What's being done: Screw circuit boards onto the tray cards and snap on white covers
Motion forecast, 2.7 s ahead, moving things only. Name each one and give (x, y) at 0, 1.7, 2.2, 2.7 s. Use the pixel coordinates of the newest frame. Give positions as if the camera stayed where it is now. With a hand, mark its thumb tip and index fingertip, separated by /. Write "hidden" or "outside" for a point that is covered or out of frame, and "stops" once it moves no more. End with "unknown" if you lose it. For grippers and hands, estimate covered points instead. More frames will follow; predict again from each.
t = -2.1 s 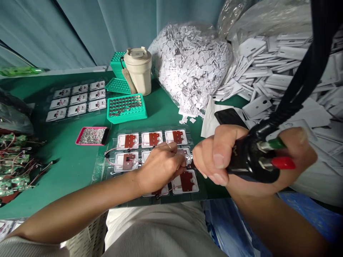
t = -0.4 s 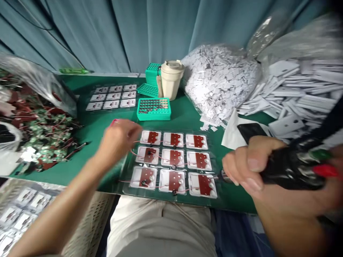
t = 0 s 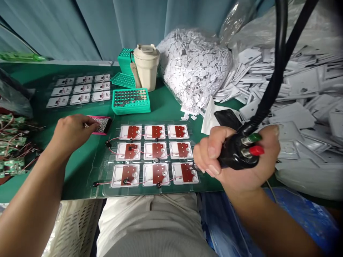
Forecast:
blue and black electric screwdriver: (228, 153) (214, 163) (267, 167) (268, 167)
left hand: (100, 124)/(97, 125) (97, 123)/(100, 123) (189, 173)/(190, 177) (190, 175)/(200, 168)
right hand: (295, 113)/(215, 162) (243, 138)/(204, 176) unknown

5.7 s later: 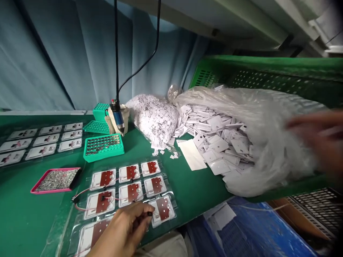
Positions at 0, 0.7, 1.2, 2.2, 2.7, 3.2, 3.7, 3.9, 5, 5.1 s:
white plastic cover: hidden (191, 180) (193, 184) (193, 184) (193, 184) (193, 184) (195, 185) (179, 202) (160, 204) (161, 204)
left hand: (150, 213)/(154, 217) (162, 197)/(166, 196) (168, 207)/(172, 194) (163, 210)/(162, 217) (162, 211)/(161, 220) (162, 214)/(161, 218) (158, 207)/(159, 215) (148, 204)/(152, 206) (152, 207)/(157, 206) (151, 205)/(156, 206)

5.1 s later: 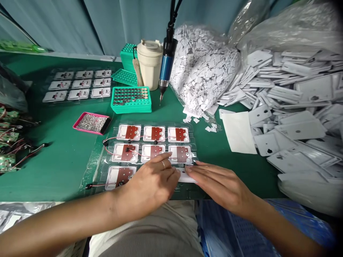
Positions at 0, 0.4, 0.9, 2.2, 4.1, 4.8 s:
white plastic cover: hidden hidden hidden hidden (237, 103) (229, 129)
white paper sheet: (239, 131) (239, 131) (239, 131) (239, 131) (217, 16) (216, 24)
left hand: (175, 175)/(180, 176) (177, 185)/(180, 181) (179, 179)/(179, 180) (154, 164)/(158, 161) (176, 153)/(183, 154) (190, 153)/(191, 154)
right hand: (199, 181)/(188, 175) (195, 187)/(187, 179) (192, 179)/(189, 175) (193, 177)/(186, 176) (235, 23)/(240, 17) (228, 135)/(225, 122)

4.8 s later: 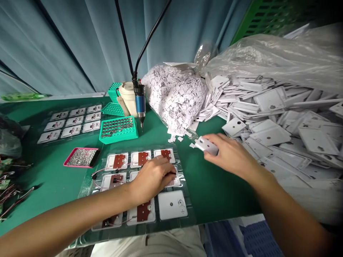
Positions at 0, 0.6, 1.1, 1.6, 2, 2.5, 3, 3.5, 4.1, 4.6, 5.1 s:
white plastic cover: (206, 146) (203, 158) (203, 158) (202, 158) (202, 158) (202, 158) (202, 158) (201, 159) (165, 166) (168, 178) (166, 178)
left hand: (174, 175)/(176, 176) (178, 176)/(173, 180) (176, 180)/(173, 184) (175, 174)/(176, 180) (171, 179)/(170, 182) (169, 178)/(167, 182) (168, 182)/(167, 185) (164, 184)/(167, 177) (163, 177)/(164, 178) (149, 186)/(148, 174) (154, 186)/(154, 176)
right hand: (209, 150)/(205, 139) (205, 163)/(202, 153) (204, 162)/(202, 152) (181, 181)/(179, 180) (179, 183)/(179, 187) (178, 181)/(179, 187) (184, 187)/(176, 185) (202, 167)/(201, 159) (173, 177)/(174, 172) (177, 183)/(170, 178) (172, 183)/(165, 179)

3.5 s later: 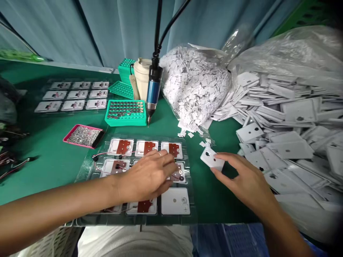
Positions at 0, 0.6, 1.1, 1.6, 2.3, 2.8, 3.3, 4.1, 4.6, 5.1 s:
white plastic cover: (212, 159) (177, 161) (176, 173) (173, 172) (175, 167) (176, 172) (180, 172) (172, 172) stops
white plastic cover: hidden hidden hidden hidden hidden hidden hidden hidden (232, 122) (215, 159)
left hand: (170, 178)/(174, 171) (175, 173)/(175, 174) (154, 178)/(155, 165) (159, 178)/(160, 168) (163, 169)/(166, 170) (165, 171)/(172, 165) (170, 175)/(169, 176) (153, 155)/(154, 155) (148, 156)/(147, 161) (151, 148)/(150, 151)
right hand: (213, 168)/(212, 159) (187, 174)/(189, 169) (185, 180)/(178, 173) (178, 178)/(171, 173) (182, 174)/(175, 166) (182, 173)/(179, 168) (184, 173)/(187, 172) (193, 153)/(187, 151) (232, 124)/(233, 126) (220, 169)/(218, 161)

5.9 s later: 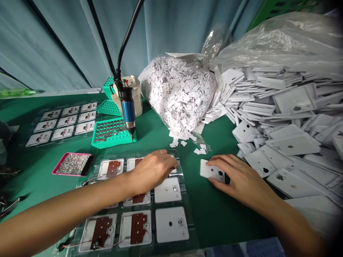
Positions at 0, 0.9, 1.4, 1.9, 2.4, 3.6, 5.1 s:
white plastic cover: (213, 171) (213, 171) (211, 169) (162, 164) (159, 164) (162, 159) (190, 136)
white card with brown circuit board: (171, 165) (171, 165) (171, 165) hidden hidden (166, 161) (194, 139)
left hand: (172, 166)/(173, 170) (166, 175)/(172, 171) (161, 179)/(172, 168) (143, 173)/(146, 157) (146, 173)/(148, 158) (156, 162)/(153, 164) (139, 169)/(145, 159)
right hand: (213, 176)/(208, 166) (212, 176)/(208, 166) (209, 175)/(205, 162) (165, 169)/(160, 164) (162, 170)/(158, 165) (166, 162)/(161, 159) (189, 150)/(189, 149)

